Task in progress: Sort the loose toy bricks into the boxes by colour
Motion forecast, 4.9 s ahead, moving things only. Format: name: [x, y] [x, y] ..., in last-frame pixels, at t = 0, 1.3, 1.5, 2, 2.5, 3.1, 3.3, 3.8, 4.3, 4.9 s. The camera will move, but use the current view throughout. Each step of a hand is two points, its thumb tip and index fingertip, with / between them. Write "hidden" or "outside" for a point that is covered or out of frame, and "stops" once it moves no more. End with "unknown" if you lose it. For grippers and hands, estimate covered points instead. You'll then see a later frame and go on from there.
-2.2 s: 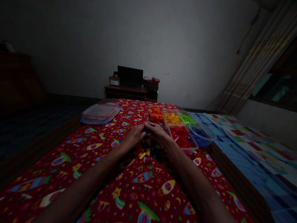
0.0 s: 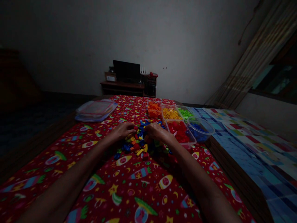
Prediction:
pile of mixed toy bricks: [140, 140] [140, 140] [140, 140] [140, 140] [140, 140] [140, 140] [143, 134] [144, 135] [151, 136] [140, 140]
handful of yellow bricks: hidden hidden hidden [135, 127] [139, 125] [174, 119] [178, 114] [168, 115] hidden hidden
left hand: [136, 131]/[136, 130] [136, 138]/[139, 137] [136, 136]/[137, 137] [137, 131]/[139, 126] [143, 127]/[141, 114] [147, 129]/[151, 122] [165, 151]/[170, 145] [164, 154]/[165, 154] [147, 132]/[149, 129] [139, 131]/[139, 129]
right hand: [150, 133]/[145, 134] [150, 127]/[146, 127] [148, 129]/[145, 129] [144, 133]/[137, 130] [140, 123]/[138, 125] [174, 119]/[174, 122] [177, 115]/[176, 116] [168, 115]/[167, 117] [160, 127]/[156, 126] [157, 135]/[154, 134]

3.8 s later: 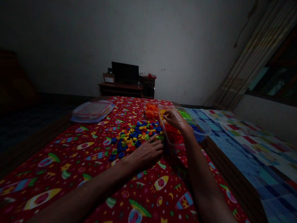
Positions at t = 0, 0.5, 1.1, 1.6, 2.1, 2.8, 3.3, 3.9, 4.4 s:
pile of mixed toy bricks: [138, 136] [145, 137] [132, 141] stops
left hand: [160, 155]/[161, 155] [144, 134]/[145, 130] [135, 132]/[135, 130] [139, 137]/[138, 136] [125, 130]/[126, 128] [126, 130]/[128, 128] [130, 133]/[131, 130] [141, 130]/[141, 127] [139, 129]/[140, 126]
right hand: [164, 116]/[163, 118] [157, 128]/[153, 127] [154, 136]/[151, 135] [157, 134]/[155, 133] [155, 133]/[153, 133] [149, 127]/[148, 126] [153, 130]/[153, 131] [146, 132]/[143, 131] [146, 133]/[146, 132]

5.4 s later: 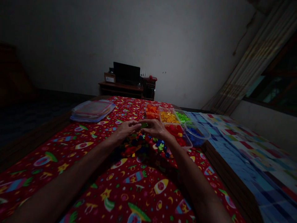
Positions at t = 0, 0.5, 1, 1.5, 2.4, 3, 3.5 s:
handful of green bricks: [144, 125] [178, 112] hidden hidden hidden hidden hidden
green toy brick: hidden hidden hidden hidden [138, 129] [173, 113] hidden
left hand: [143, 124]/[142, 127] [130, 121]/[130, 122] [136, 135]/[136, 132] [132, 131]/[133, 128] [142, 133]/[138, 137] [136, 133]/[140, 129] [142, 130]/[141, 131]
right hand: [142, 130]/[136, 124] [176, 113]/[175, 112] [162, 115]/[161, 115] [142, 130]/[138, 131] [141, 127]/[140, 124] [172, 114]/[169, 115] [167, 112]/[164, 112]

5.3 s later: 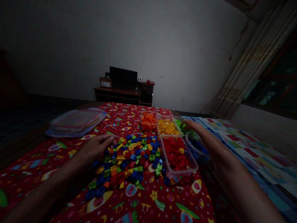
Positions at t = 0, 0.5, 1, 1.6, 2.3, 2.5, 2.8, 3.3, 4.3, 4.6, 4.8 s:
left hand: [116, 138]/[117, 141] [112, 139]/[114, 140] [120, 144]/[124, 140] [113, 154]/[120, 151] [116, 158]/[125, 149] [115, 157]/[123, 149] [122, 150]/[125, 143] [131, 146]/[130, 142] unknown
right hand: [185, 129]/[180, 127] [172, 121]/[169, 120] [129, 147]/[131, 147] [135, 163]/[136, 160] [139, 156]/[139, 151] [141, 150]/[139, 146] [137, 151]/[135, 147] [134, 151]/[133, 148] [149, 162]/[146, 164] [147, 169]/[143, 167] [147, 164]/[145, 160]

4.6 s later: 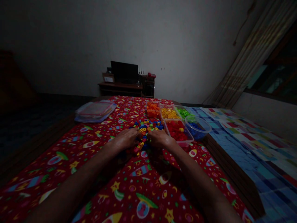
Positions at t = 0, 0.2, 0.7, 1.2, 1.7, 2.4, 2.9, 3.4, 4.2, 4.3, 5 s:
handful of blue bricks: hidden hidden hidden [139, 131] [144, 125] [152, 121] [195, 118] hidden hidden hidden hidden
left hand: [137, 141]/[139, 140] [142, 139]/[142, 139] [147, 145]/[149, 145] [147, 135]/[146, 134] [142, 123]/[141, 129] [141, 117]/[146, 120] [145, 125]/[146, 122] [148, 150]/[153, 150] [136, 133]/[139, 133] [136, 137]/[139, 136] [137, 134]/[135, 138]
right hand: [154, 141]/[151, 141] [154, 138]/[152, 135] [156, 132]/[150, 129] [154, 131]/[151, 126] [146, 131]/[143, 129] [152, 124]/[150, 120] [194, 117]/[193, 114] unknown

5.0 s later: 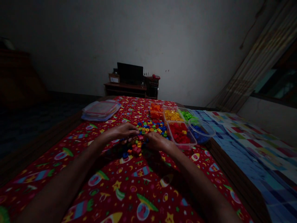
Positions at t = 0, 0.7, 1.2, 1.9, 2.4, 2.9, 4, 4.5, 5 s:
pile of mixed toy bricks: [142, 138] [142, 138] [142, 138] [142, 138] [146, 139] [151, 137] [140, 136] stops
handful of blue bricks: hidden [139, 128] [150, 128] [200, 116] hidden hidden hidden hidden hidden
left hand: [141, 134]/[138, 138] [139, 119]/[143, 122] [145, 118]/[152, 122] [139, 117]/[140, 115] [134, 157]/[130, 135] [149, 128]/[147, 120] [135, 134]/[139, 132] [136, 130]/[136, 130] [142, 130]/[143, 129]
right hand: [148, 144]/[144, 143] [147, 131]/[145, 130] [146, 130]/[145, 129] [197, 116]/[195, 117] [161, 125]/[160, 127] [157, 129]/[155, 130] [147, 136]/[143, 137] [148, 138]/[146, 138] [143, 135]/[140, 134]

